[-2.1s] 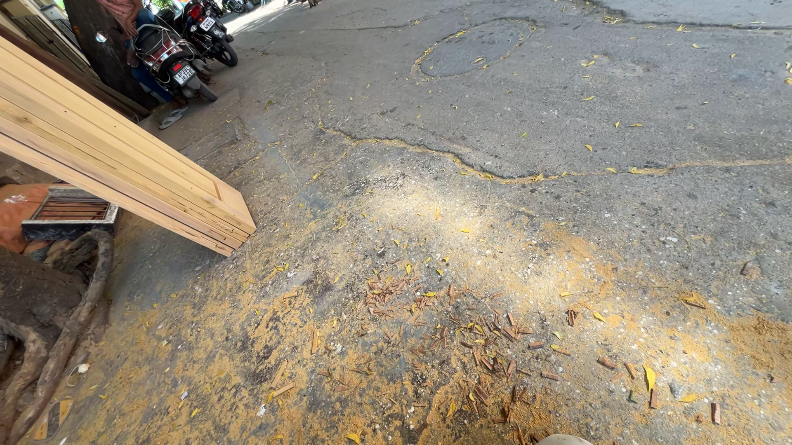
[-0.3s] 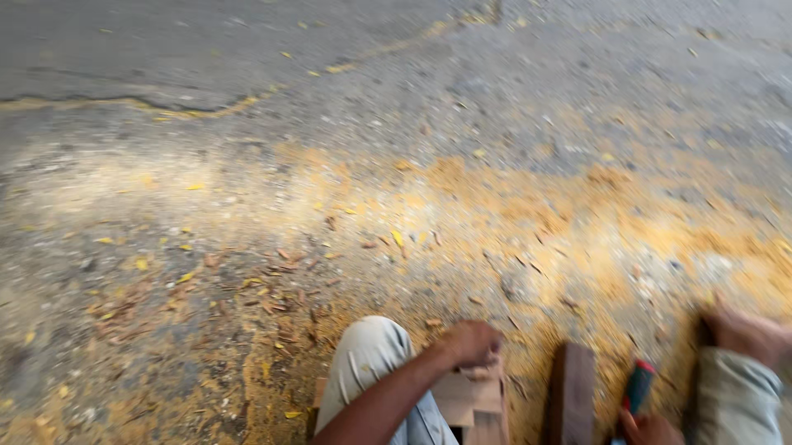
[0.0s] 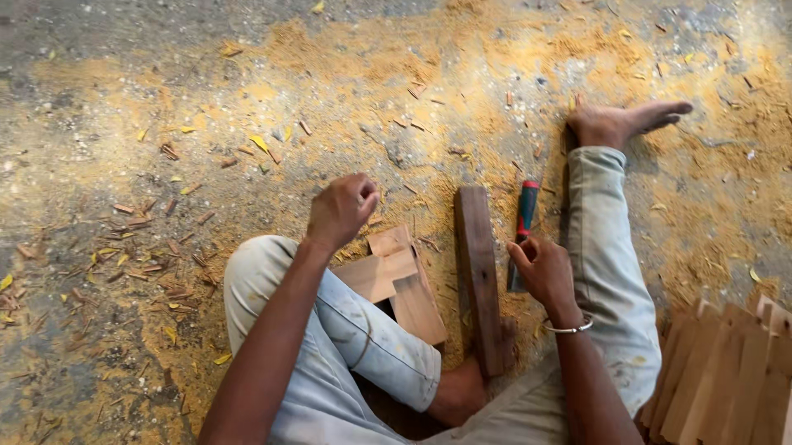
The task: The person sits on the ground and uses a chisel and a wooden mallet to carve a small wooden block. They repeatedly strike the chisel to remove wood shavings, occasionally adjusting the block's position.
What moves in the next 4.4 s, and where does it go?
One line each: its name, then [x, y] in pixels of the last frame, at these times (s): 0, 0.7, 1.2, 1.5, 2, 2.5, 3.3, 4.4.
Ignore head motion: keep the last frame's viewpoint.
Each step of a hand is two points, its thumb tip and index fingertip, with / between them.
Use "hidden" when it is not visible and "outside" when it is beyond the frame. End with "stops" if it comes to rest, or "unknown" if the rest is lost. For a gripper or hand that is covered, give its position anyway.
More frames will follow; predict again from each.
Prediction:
stacked pair of pale tenoned wooden blocks: [369, 274] [369, 274] [283, 305] [390, 264] [357, 258] [355, 256] [215, 258] [86, 377]
left hand: [381, 196]/[373, 197] [233, 355]/[203, 332] [266, 324]/[254, 304] [264, 329]/[252, 318] [258, 288]/[269, 292] [254, 297]/[264, 300] [194, 325]/[204, 313] [85, 437]/[145, 398]
right hand: [513, 245]/[526, 255] [494, 278]/[507, 279] [494, 282]/[510, 284] [494, 290]/[510, 294] [490, 297]/[504, 296] [488, 299]/[502, 299] [488, 282]/[498, 280] [473, 277]/[497, 280]

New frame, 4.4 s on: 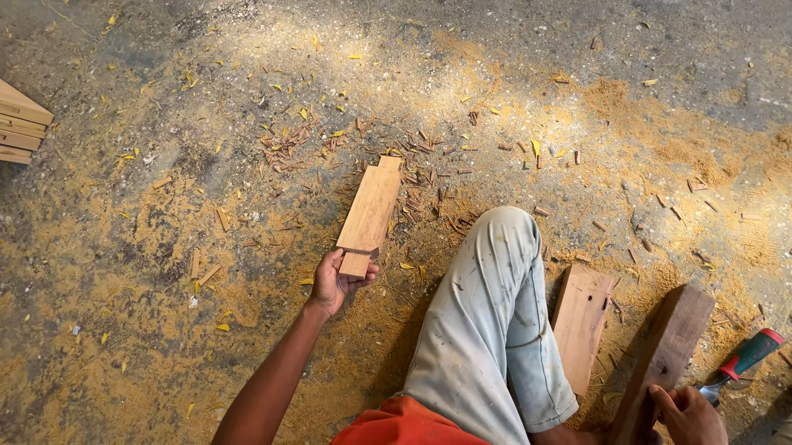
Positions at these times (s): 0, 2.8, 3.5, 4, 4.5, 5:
stacked pair of pale tenoned wooden blocks: [370, 213] [661, 130] [670, 191] [681, 195] [693, 201] [693, 201]
brown tenoned wooden block: hidden hidden outside outside outside [690, 195]
left hand: [339, 245]/[371, 252] [594, 99]/[591, 110] [629, 158]/[605, 155] outside outside [616, 189]/[613, 152]
right hand: [643, 377]/[665, 401] [642, 382]/[655, 386] [632, 386]/[650, 394] outside outside outside

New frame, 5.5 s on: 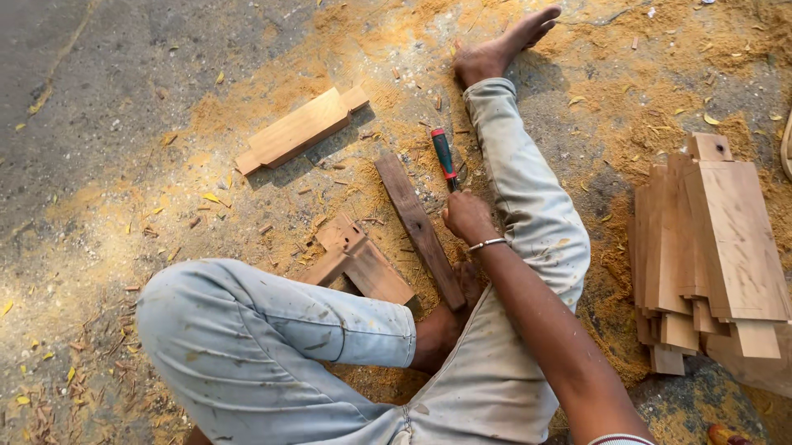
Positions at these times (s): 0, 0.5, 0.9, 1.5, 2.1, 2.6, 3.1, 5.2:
chisel with red and green handle: [449, 176] [452, 178] [348, 169] [319, 209] [207, 236] [244, 230] [315, 234] hidden
left hand: [274, 329]/[257, 328] [179, 310]/[160, 291] [267, 199]/[239, 155] [331, 204]/[312, 225] [194, 218]/[200, 235] [206, 233]/[199, 250] [311, 208]/[295, 227] outside/[518, 4]
right hand: [444, 208]/[455, 205] [441, 191]/[458, 179] [360, 183]/[366, 188] [427, 275]/[457, 255] [431, 274]/[457, 258] [432, 282]/[459, 265] [446, 272]/[465, 257] unknown

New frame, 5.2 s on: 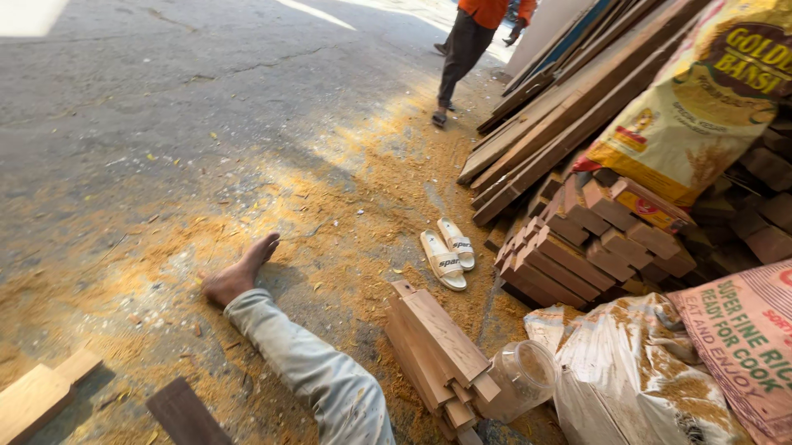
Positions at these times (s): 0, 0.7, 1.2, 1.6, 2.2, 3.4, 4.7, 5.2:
dark wooden mallet bar: hidden [247, 404] [289, 402] [225, 330] outside [252, 381] [252, 355] [133, 402]
left hand: [198, 259]/[251, 252] outside outside outside outside outside outside outside

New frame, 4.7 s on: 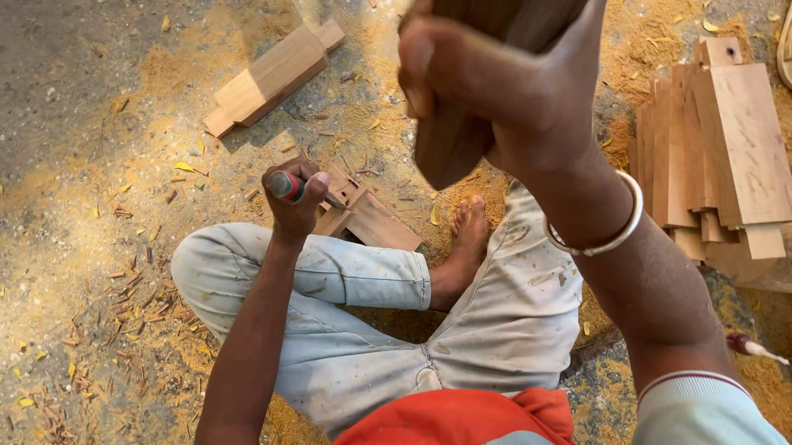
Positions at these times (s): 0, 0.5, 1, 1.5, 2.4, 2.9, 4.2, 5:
chisel with red and green handle: [295, 189] [295, 193] [282, 187] [296, 189] [294, 200] [297, 196] [303, 195] [273, 171]
dark wooden mallet bar: [495, 43] [358, 58] [488, 83] [476, 98] [339, 45] [323, 21] [354, 98] [390, 119]
left hand: [321, 176]/[309, 194] [316, 178]/[304, 195] [293, 170]/[278, 190] [320, 173]/[303, 195] [313, 191]/[300, 206] [316, 184]/[301, 200] [334, 175]/[317, 198] [271, 143]/[267, 156]
right hand: [411, 102]/[429, 61] [398, 142]/[428, 87] [447, 165]/[459, 146] [448, 173]/[459, 157] [409, 154]/[441, 95] [407, 144]/[436, 87] [438, 212]/[439, 171] [449, 228]/[457, 198]

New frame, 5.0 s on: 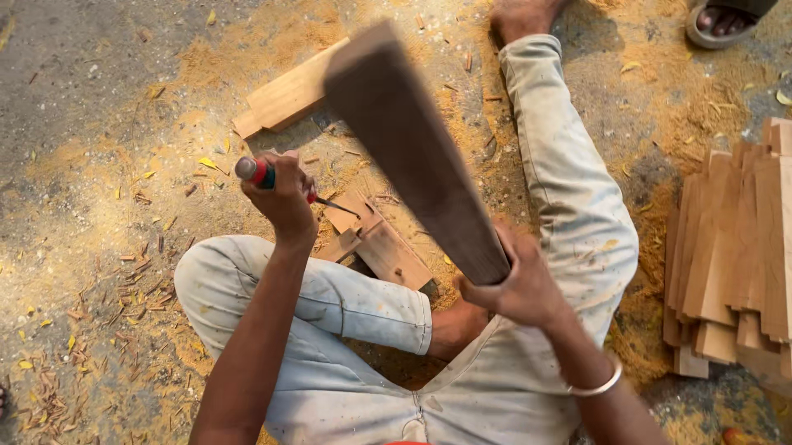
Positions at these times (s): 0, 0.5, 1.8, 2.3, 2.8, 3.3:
chisel with red and green handle: [295, 189] [430, 157] [388, 167] [311, 227] [326, 196] [341, 166]
dark wooden mallet bar: [421, 161] [551, 160] [564, 171] [510, 171] [355, 195] [483, 176]
left hand: [297, 162]/[292, 173] [450, 158]/[430, 166] [411, 168]/[391, 178] [345, 214]/[326, 233] [340, 174]/[330, 181] [374, 154]/[356, 172]
right hand: [463, 283]/[477, 254] [499, 275]/[505, 263] [508, 277]/[516, 274] [479, 293]/[489, 263] [466, 257]/[487, 229] [472, 270]/[484, 244]

